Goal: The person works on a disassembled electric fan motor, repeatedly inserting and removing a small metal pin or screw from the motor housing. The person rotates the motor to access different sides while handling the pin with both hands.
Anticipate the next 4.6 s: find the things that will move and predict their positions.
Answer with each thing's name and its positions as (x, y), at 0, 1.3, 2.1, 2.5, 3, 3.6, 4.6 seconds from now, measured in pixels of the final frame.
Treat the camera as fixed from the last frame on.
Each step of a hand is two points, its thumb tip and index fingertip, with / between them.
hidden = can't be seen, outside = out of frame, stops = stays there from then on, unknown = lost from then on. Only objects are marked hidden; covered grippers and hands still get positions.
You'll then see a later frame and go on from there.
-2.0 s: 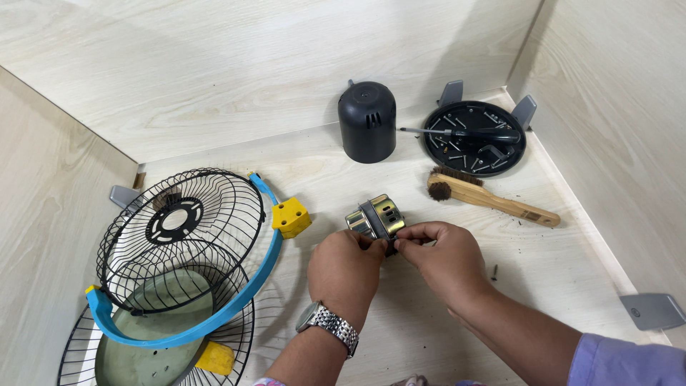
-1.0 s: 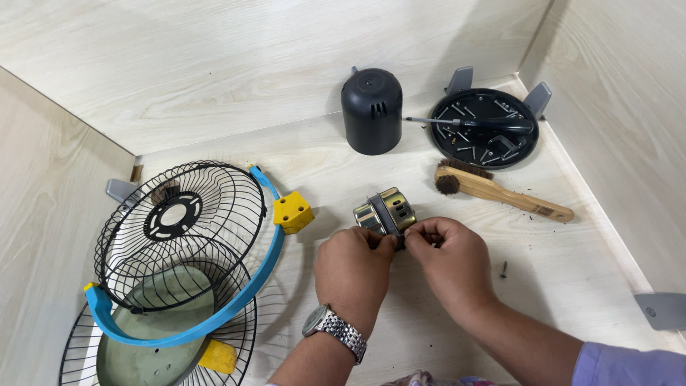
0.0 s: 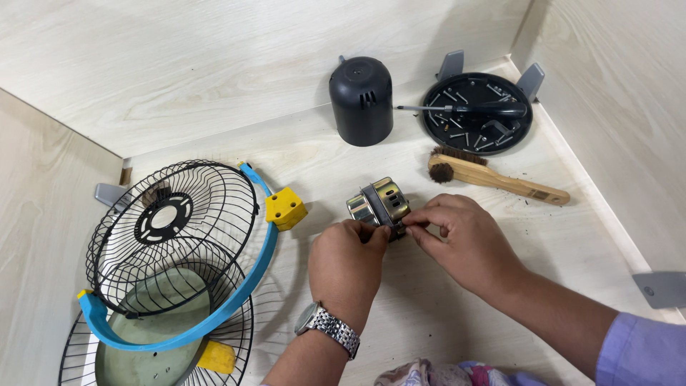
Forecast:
right hand: (409, 232)/(406, 223) (400, 218)/(413, 227) (397, 217)/(416, 226) (399, 210)/(415, 223) (396, 228)/(413, 227) (394, 209)/(417, 222) (396, 230)/(417, 229)

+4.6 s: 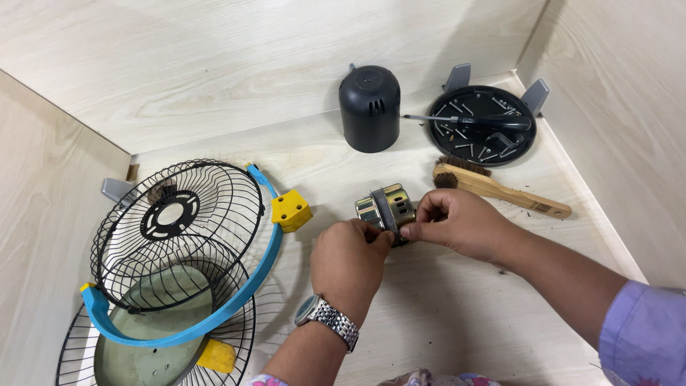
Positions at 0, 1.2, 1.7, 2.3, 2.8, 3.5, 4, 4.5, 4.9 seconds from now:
brass-colored fan motor: (386, 211) (385, 211) (386, 216) (368, 216) (365, 195) (375, 208) (387, 220) (389, 233) (406, 247)
wooden cleaning brush: (501, 190) (501, 190) (501, 190) (501, 190) (501, 190) (501, 190) (501, 190) (501, 190) (508, 173)
left hand: (390, 237)/(380, 243) (390, 236)/(378, 244) (362, 239)/(338, 213) (392, 208)/(350, 222) (338, 186)/(366, 185) (351, 189)/(378, 193) (366, 209)/(375, 233) (387, 227)/(398, 234) (408, 246)/(402, 246)
right hand: (399, 233)/(419, 233) (405, 219)/(419, 232) (423, 220)/(423, 205) (404, 245)/(385, 210) (411, 208)/(386, 199) (412, 196)/(388, 208) (419, 213)/(401, 216) (417, 193)/(402, 199) (520, 125)/(513, 124)

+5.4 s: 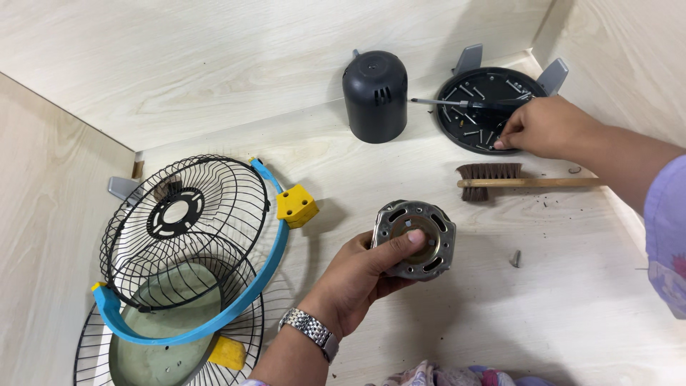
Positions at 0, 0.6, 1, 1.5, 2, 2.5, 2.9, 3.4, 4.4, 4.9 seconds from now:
brass-colored fan motor: (414, 240) (409, 231) (413, 236) (414, 236) (413, 239) (409, 232) (407, 150) (418, 135) (422, 152) (401, 174)
long metal screw: hidden hidden (462, 178) (447, 205) hidden hidden hidden hidden hidden hidden
left hand: (416, 232)/(419, 240) (408, 219)/(415, 241) (414, 226)/(422, 235) (414, 226)/(422, 242) (414, 231)/(422, 239) (408, 219)/(425, 234) (381, 124)/(408, 149) (369, 107)/(391, 137) (372, 131)/(399, 155) (342, 155)/(407, 172)
right hand: (496, 149)/(505, 143) (493, 150)/(490, 146) (481, 166)/(474, 175) (455, 194)/(450, 200) (449, 202)/(438, 202) (450, 194)/(430, 203) (452, 105)/(438, 126) (470, 91)/(454, 107) (488, 111)/(452, 110) (466, 118)/(410, 165)

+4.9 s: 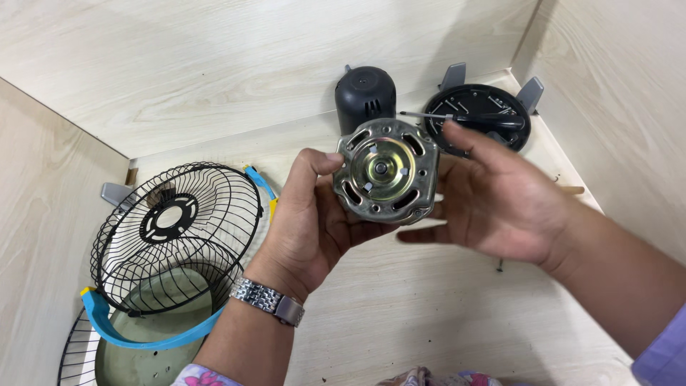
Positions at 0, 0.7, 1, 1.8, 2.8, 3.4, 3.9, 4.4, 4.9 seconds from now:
brass-colored fan motor: (386, 172) (351, 199) (353, 201) (386, 225) (395, 239) (397, 246) (389, 236) stops
left hand: (332, 152)/(392, 171) (298, 183)/(364, 185) (300, 182)/(365, 186) (351, 212)/(397, 218) (382, 215)/(370, 207) (393, 225)/(381, 223) (384, 224)/(374, 216) stops
right hand: (444, 121)/(396, 166) (407, 174)/(389, 174) (395, 180)/(385, 175) (416, 199)/(413, 204) (412, 215)/(408, 218) (404, 213)/(400, 210) (481, 153)/(485, 150) (403, 196)/(403, 198) (394, 216)/(399, 223)

